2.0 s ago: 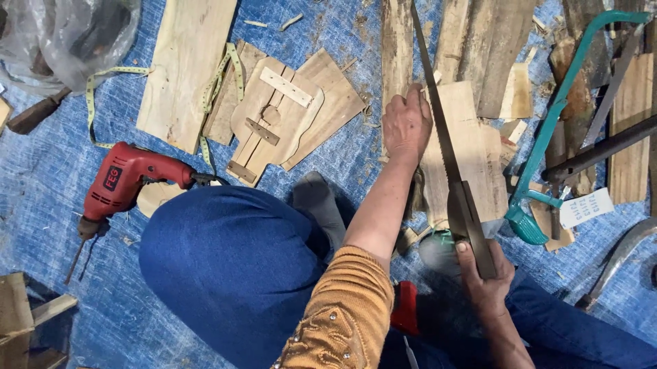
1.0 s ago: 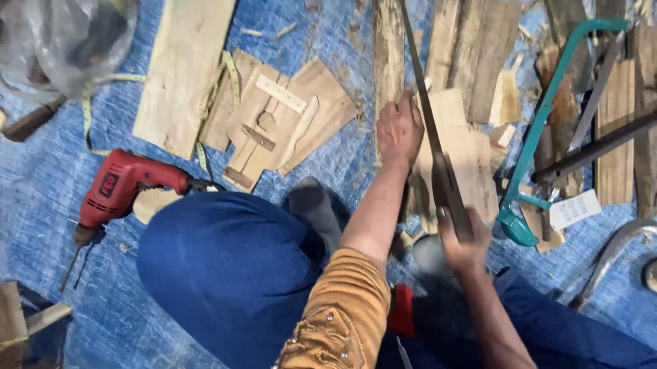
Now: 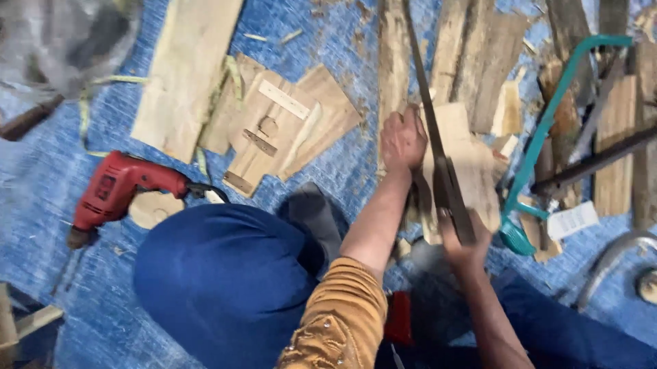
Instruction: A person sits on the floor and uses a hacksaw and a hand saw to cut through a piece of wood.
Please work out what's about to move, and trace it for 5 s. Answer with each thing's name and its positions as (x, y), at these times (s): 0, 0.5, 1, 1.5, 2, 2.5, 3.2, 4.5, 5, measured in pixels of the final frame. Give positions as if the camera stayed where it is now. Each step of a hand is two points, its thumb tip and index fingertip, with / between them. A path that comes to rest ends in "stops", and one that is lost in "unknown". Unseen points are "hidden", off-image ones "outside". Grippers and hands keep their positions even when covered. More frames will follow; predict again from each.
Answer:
hand saw with wooden handle: (436, 144) (434, 121) (444, 170) (443, 158) (439, 148) (451, 171) (448, 179) (440, 126) (455, 195)
right hand: (439, 210)/(449, 223) (445, 185)/(449, 202) (456, 235)/(460, 248) (455, 224)/(459, 238) (451, 213)/(452, 231) (464, 247)/(467, 256) (459, 255)/(465, 260) (455, 192)/(456, 210) (466, 278)/(473, 280)

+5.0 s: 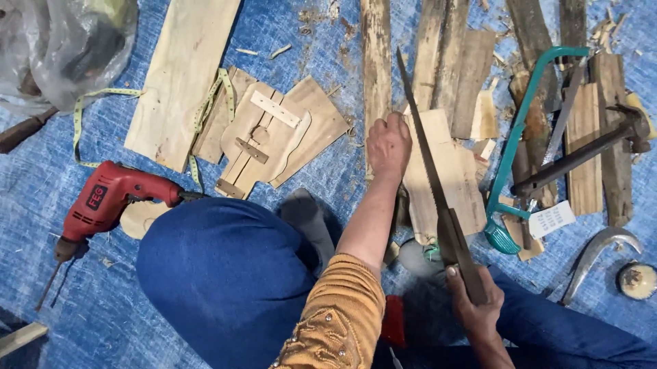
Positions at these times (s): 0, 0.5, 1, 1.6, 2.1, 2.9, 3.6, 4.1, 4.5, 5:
hand saw with wooden handle: (438, 195) (437, 206) (429, 182) (425, 173) (420, 157) (423, 168) (419, 149) (446, 175) (431, 188) (436, 189)
right hand: (452, 273)/(458, 276) (448, 284)/(459, 287) (441, 256)/(448, 258) (433, 239)/(447, 250) (428, 217)/(436, 229) (434, 241)/(441, 240) (425, 209)/(433, 215) (460, 251)/(464, 255) (446, 264)/(454, 268) (453, 265)/(459, 267)

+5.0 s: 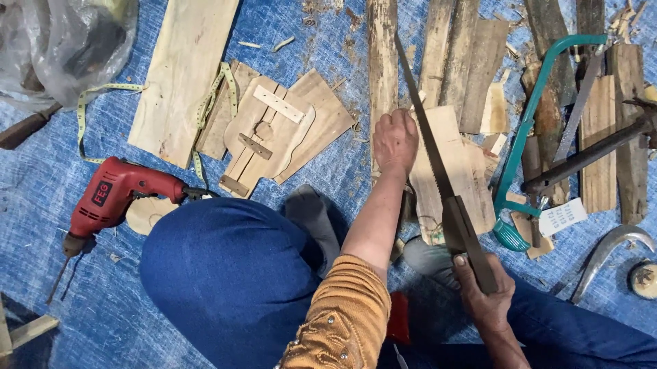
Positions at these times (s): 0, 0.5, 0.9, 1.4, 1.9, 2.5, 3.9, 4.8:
hand saw with wooden handle: (442, 184) (443, 188) (434, 168) (437, 181) (432, 168) (424, 147) (419, 139) (425, 141)
right hand: (459, 262)/(465, 265) (456, 265)/(464, 272) (449, 235)/(453, 246) (448, 248)/(454, 261) (445, 241)/(453, 248) (432, 218)/(437, 216) (421, 198)/(430, 206) (433, 205)/(438, 211)

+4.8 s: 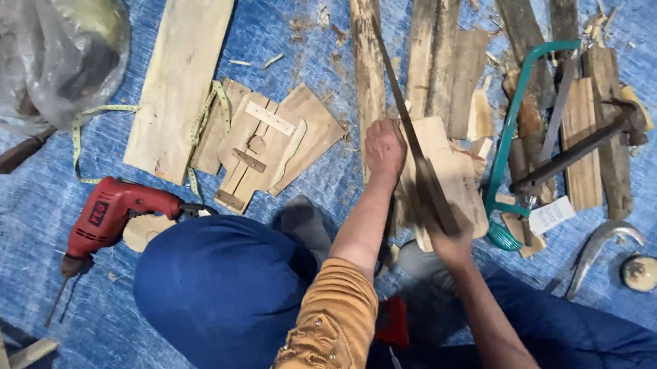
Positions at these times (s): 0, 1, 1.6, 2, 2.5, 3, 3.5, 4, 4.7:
hand saw with wooden handle: (416, 147) (418, 149) (415, 154) (419, 142) (417, 136) (420, 132) (421, 137) (431, 170) (423, 129)
pale notched wooden board: (440, 182) (445, 170) (445, 168) (446, 173) (442, 174) (442, 173) (450, 170) stops
left hand: (396, 124)/(392, 130) (400, 117)/(389, 114) (399, 119)/(396, 111) (401, 118)/(397, 113) (403, 118)/(400, 113) (403, 118)/(399, 113) (403, 115)/(400, 113) (398, 127)/(397, 114) (406, 121)/(405, 119)
right hand: (427, 208)/(432, 215) (426, 205)/(434, 224) (423, 218)/(429, 225) (428, 201)/(434, 219) (423, 196)/(429, 210) (431, 194)/(437, 203) (424, 197)/(429, 209) (443, 242)/(447, 245) (428, 187)/(434, 196)

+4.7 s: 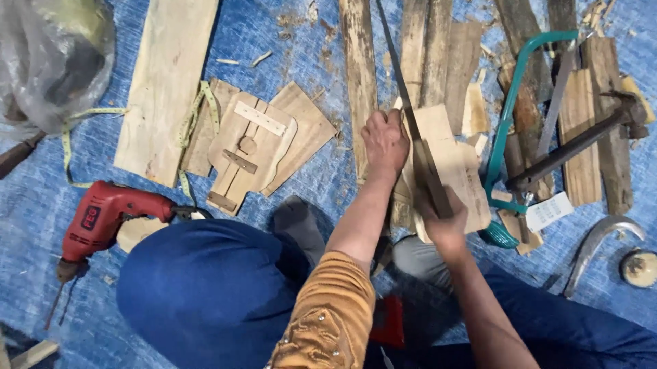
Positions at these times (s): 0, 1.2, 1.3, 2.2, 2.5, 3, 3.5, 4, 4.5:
hand saw with wooden handle: (414, 130) (471, 151) (484, 147) (479, 181) (469, 177) (420, 187) (411, 189) (408, 194) (415, 197)
pale notched wooden board: (445, 172) (436, 180) (437, 179) (460, 173) (425, 174) (414, 178) (421, 180) stops
left hand: (398, 122)/(397, 120) (418, 170)/(399, 172) (419, 168)/(401, 172) (437, 158)/(420, 160) (399, 162)/(388, 169) (361, 126)/(347, 114) (371, 126)/(362, 118) (374, 126)/(369, 125) (374, 126)/(371, 124)
right hand: (420, 189)/(427, 198) (480, 212)/(479, 231) (493, 207)/(490, 223) (469, 245)/(473, 253) (468, 245)/(471, 255) (436, 260)/(440, 269) (430, 268)/(436, 261) (428, 272)/(438, 263) (432, 275)/(439, 272)

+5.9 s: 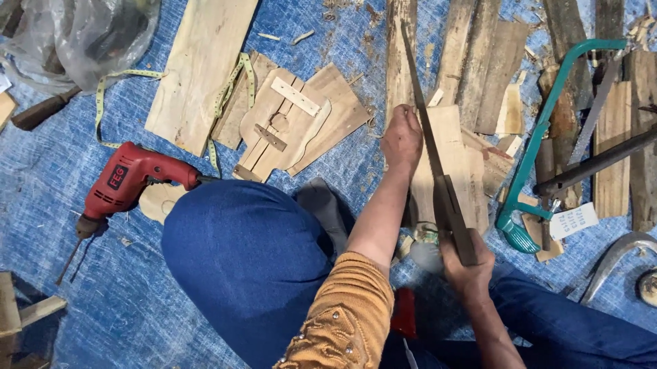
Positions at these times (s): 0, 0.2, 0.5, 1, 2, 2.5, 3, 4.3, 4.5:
hand saw with wooden handle: (435, 164) (433, 149) (433, 147) (433, 153) (430, 144) (430, 149) (429, 158) (433, 175) (423, 146)
pale notched wooden board: (445, 171) (446, 174) (447, 174) (449, 174) (451, 178) (450, 182) (451, 181) (456, 187) (455, 188)
left hand: (411, 108)/(410, 111) (411, 111)/(410, 112) (411, 111)/(411, 114) (412, 110)/(412, 115) (411, 114)/(412, 118) (408, 119)/(410, 122) (407, 116)/(407, 120) (411, 122)/(408, 131) (409, 118)/(409, 133)
right hand: (445, 230)/(450, 248) (442, 214)/(448, 228) (439, 215)/(446, 226) (439, 217)/(448, 229) (434, 210)/(440, 216) (435, 206)/(444, 224) (451, 211)/(450, 226) (439, 245)/(444, 247) (425, 205)/(431, 211)

